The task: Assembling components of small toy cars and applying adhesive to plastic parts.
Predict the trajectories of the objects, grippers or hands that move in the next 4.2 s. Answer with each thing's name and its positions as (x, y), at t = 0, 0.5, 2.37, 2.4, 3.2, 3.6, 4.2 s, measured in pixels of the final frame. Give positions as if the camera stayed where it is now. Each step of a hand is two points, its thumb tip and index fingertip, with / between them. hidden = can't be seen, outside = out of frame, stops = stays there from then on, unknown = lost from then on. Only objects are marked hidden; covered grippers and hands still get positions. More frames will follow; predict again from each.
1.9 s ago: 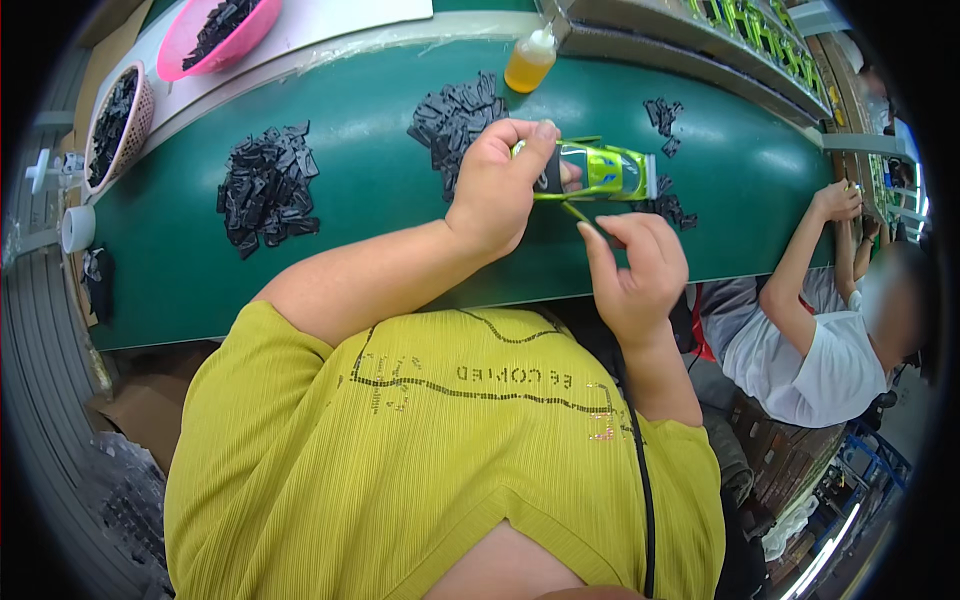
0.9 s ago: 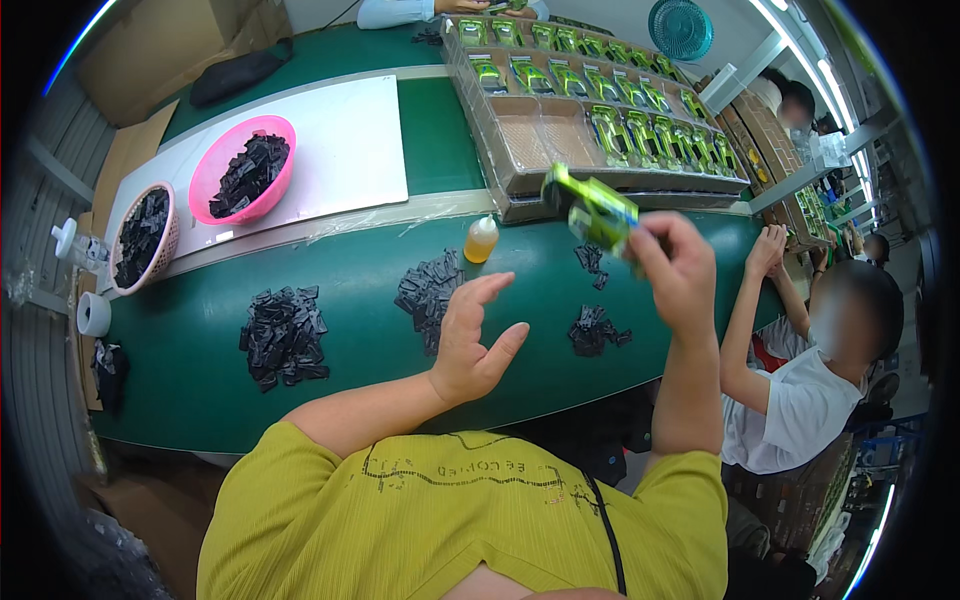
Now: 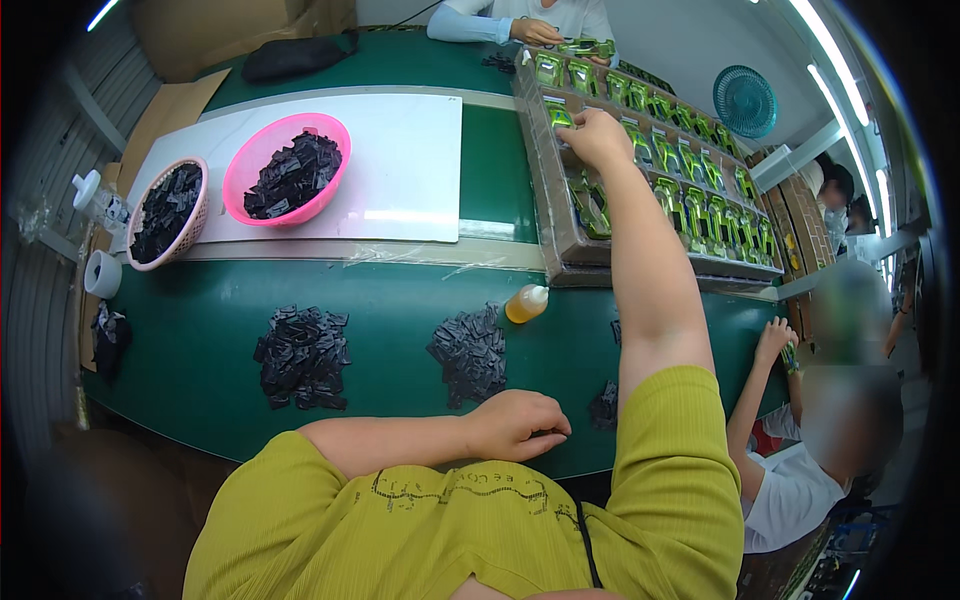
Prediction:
green toy car body: (559, 118) (552, 111) (534, 469) (540, 468) (553, 449) (551, 447) (546, 444)
small black plastic part: hidden hidden (620, 429) (616, 431) (553, 428) (552, 426) (549, 418)
left hand: (557, 441)/(561, 433) (556, 436)/(559, 428) (537, 424)/(567, 412) (536, 423)/(562, 412) (536, 418)/(543, 407) (534, 416)/(542, 408) (540, 420)/(539, 407)
right hand: (571, 124)/(577, 123) (551, 128)/(571, 121) (618, 437)/(624, 426) (611, 440)/(617, 429) (568, 440)/(571, 432) (570, 434)/(571, 430) (563, 428)/(568, 423)

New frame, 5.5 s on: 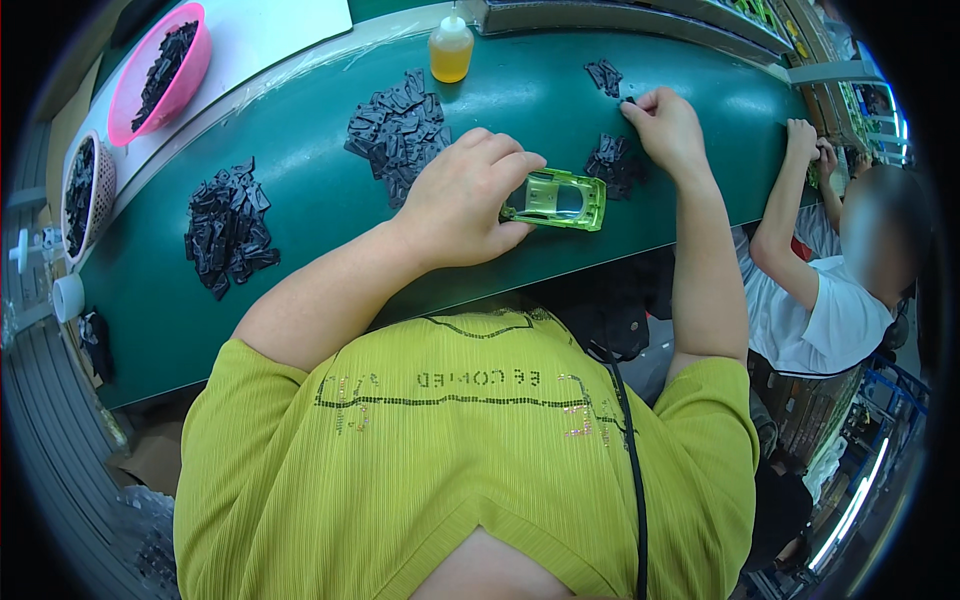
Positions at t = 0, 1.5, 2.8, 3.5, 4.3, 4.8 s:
green toy car body: (549, 199) (542, 191) (550, 185) (559, 201) (561, 253) (572, 208)
small black plastic part: (629, 102) (532, 214) hidden hidden hidden hidden
left hand: (521, 218)/(539, 163) (522, 215)/(516, 209) (530, 217)/(530, 207) (543, 212)/(552, 183) (538, 192)/(554, 195) (535, 164)/(553, 156)
right hand: (626, 107)/(643, 108) (553, 221)/(555, 213) (555, 220)/(553, 210) (578, 215)/(582, 193) (582, 201)/(576, 191) (610, 148)/(601, 138)

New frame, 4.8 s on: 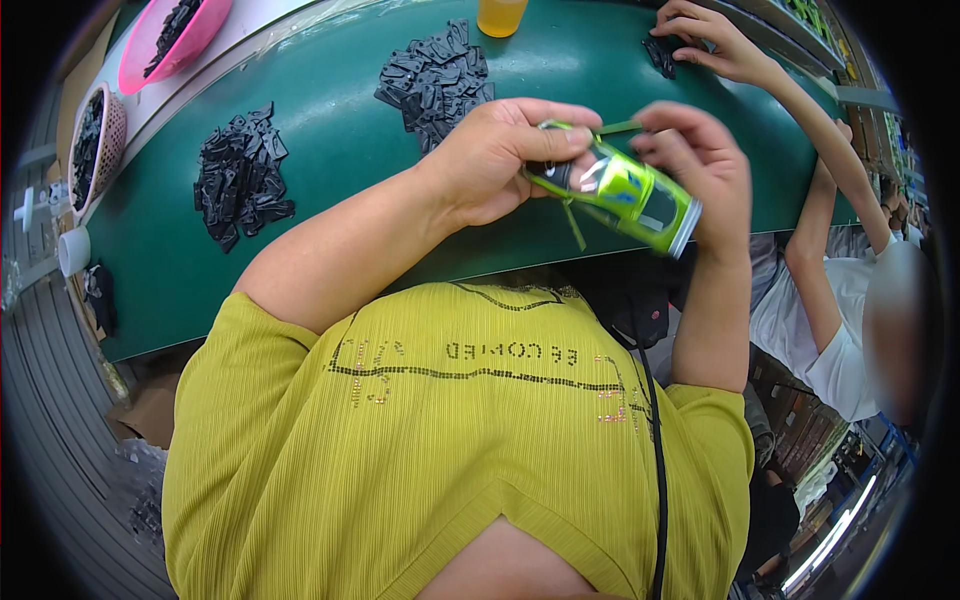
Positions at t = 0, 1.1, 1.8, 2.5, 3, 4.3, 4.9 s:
green toy car body: (615, 187) (598, 136) (585, 161) outside outside hidden hidden
green toy car body: hidden hidden hidden hidden hidden (629, 194) (587, 175)
left hand: (582, 134)/(599, 129) (555, 107)/(567, 116) (576, 139)/(576, 121) (563, 125)/(558, 54) (558, 130)/(568, 92) (571, 174)/(621, 110) (575, 195)/(573, 130)
right hand: (662, 130)/(653, 118) (585, 181)/(594, 179) (606, 195)/(620, 135) (771, 20)/(767, 22) outside (658, 141)/(631, 135) (669, 163)/(680, 157)

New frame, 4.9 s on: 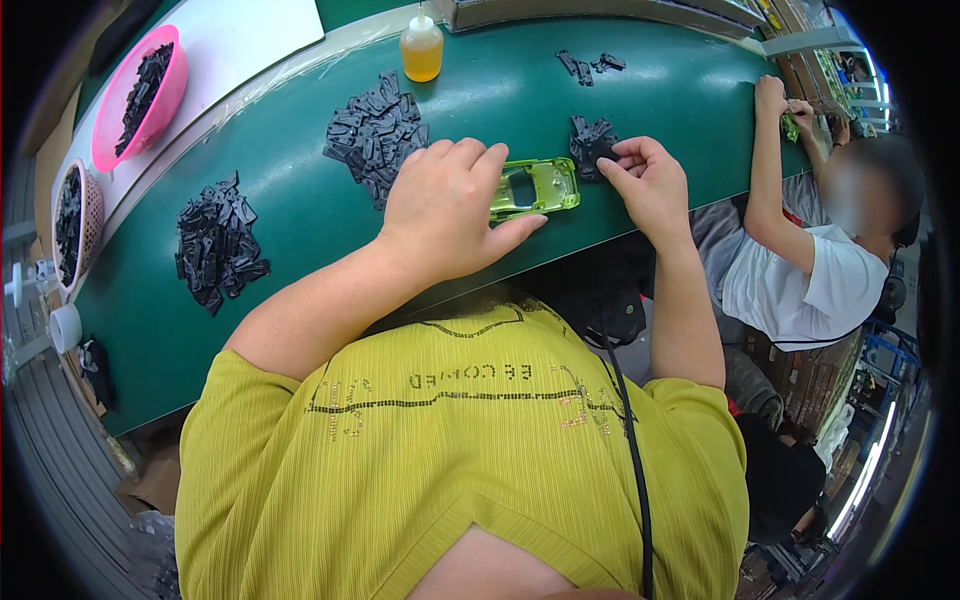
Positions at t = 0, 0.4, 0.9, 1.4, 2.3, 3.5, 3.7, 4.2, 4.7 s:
green toy car body: (525, 189) (517, 187) (518, 206) (512, 219) (517, 216) (511, 208) stops
small black plastic part: (609, 154) (630, 140) (583, 166) (594, 161) (521, 194) (515, 187) stops
left hand: (520, 209)/(506, 151) (489, 185)/(487, 164) (492, 215)/(559, 172) (501, 207)/(525, 177) (492, 188)/(497, 174) stops
right hand: (607, 162)/(617, 154) (627, 152)/(618, 147) (590, 166)/(569, 145) (606, 162)/(583, 137) (546, 198)/(547, 190) stops

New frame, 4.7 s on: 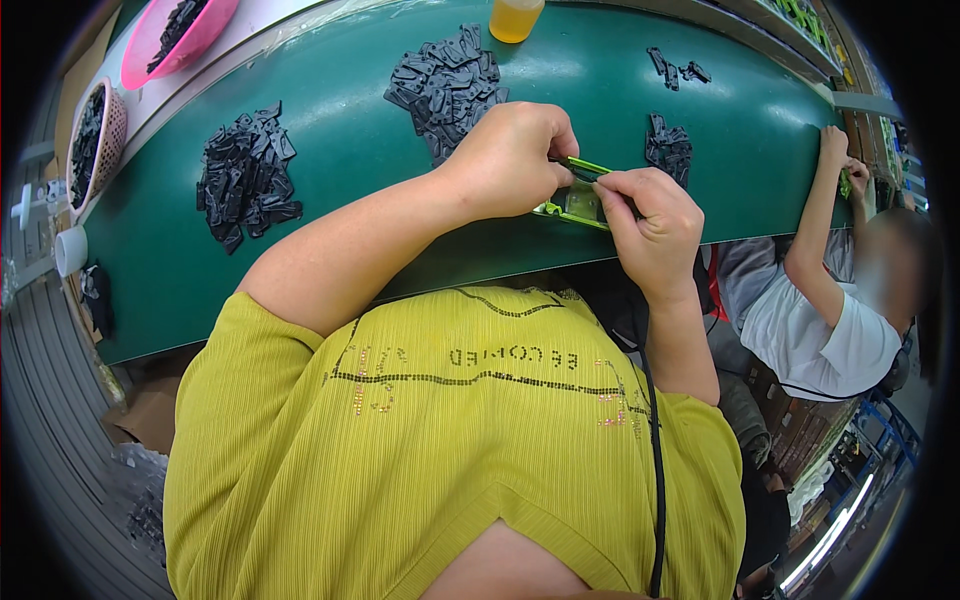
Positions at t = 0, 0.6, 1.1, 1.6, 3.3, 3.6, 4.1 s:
green toy car body: (578, 195) (571, 188) (584, 189) (587, 196) (596, 176) (597, 162) (595, 170)
left hand: (564, 174)/(560, 157) (563, 170)/(560, 153) (571, 166)/(565, 150) (565, 178)/(568, 155) (570, 190)/(601, 151) (571, 181)/(568, 177) (568, 203)/(576, 189)
right hand: (610, 188)/(611, 184) (602, 176)/(604, 172) (614, 171)/(615, 162) (603, 175)/(611, 168) (616, 203)/(597, 187) (603, 200)/(601, 190) (593, 207)/(594, 198)

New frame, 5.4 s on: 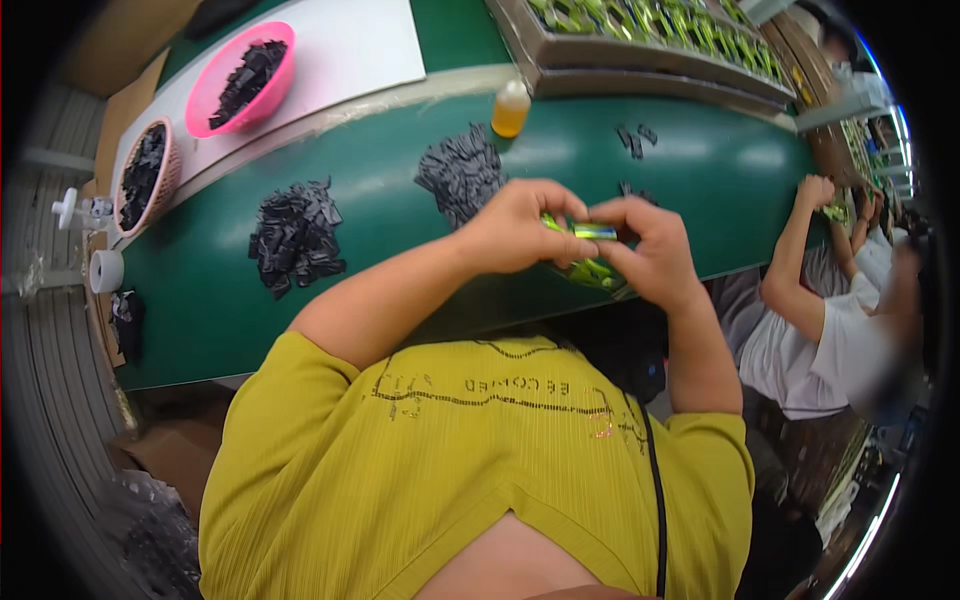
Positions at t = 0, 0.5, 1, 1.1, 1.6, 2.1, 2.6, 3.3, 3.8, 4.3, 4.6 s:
green toy car body: (582, 249) (587, 276) (592, 285) (594, 280) (589, 270) (595, 270) (596, 279) (591, 272) (586, 215) stops
left hand: (593, 256)/(585, 226) (577, 231)/(593, 217) (578, 255)/(595, 220) (581, 259)/(598, 227) (586, 230)/(597, 220) (589, 230)/(600, 223) (586, 229)/(601, 222) (589, 241)/(593, 212) (563, 177)/(565, 177) (554, 170)/(558, 169) (555, 172)/(560, 169)
right hand: (603, 241)/(601, 225) (605, 235)/(601, 228) (598, 244)/(600, 240) (596, 249)/(597, 244) (592, 237)/(587, 228) (597, 237)/(591, 228) (610, 243)/(613, 239) (597, 237)/(597, 230) (590, 258)/(597, 246) (576, 264)/(585, 255) (572, 261)/(579, 254)

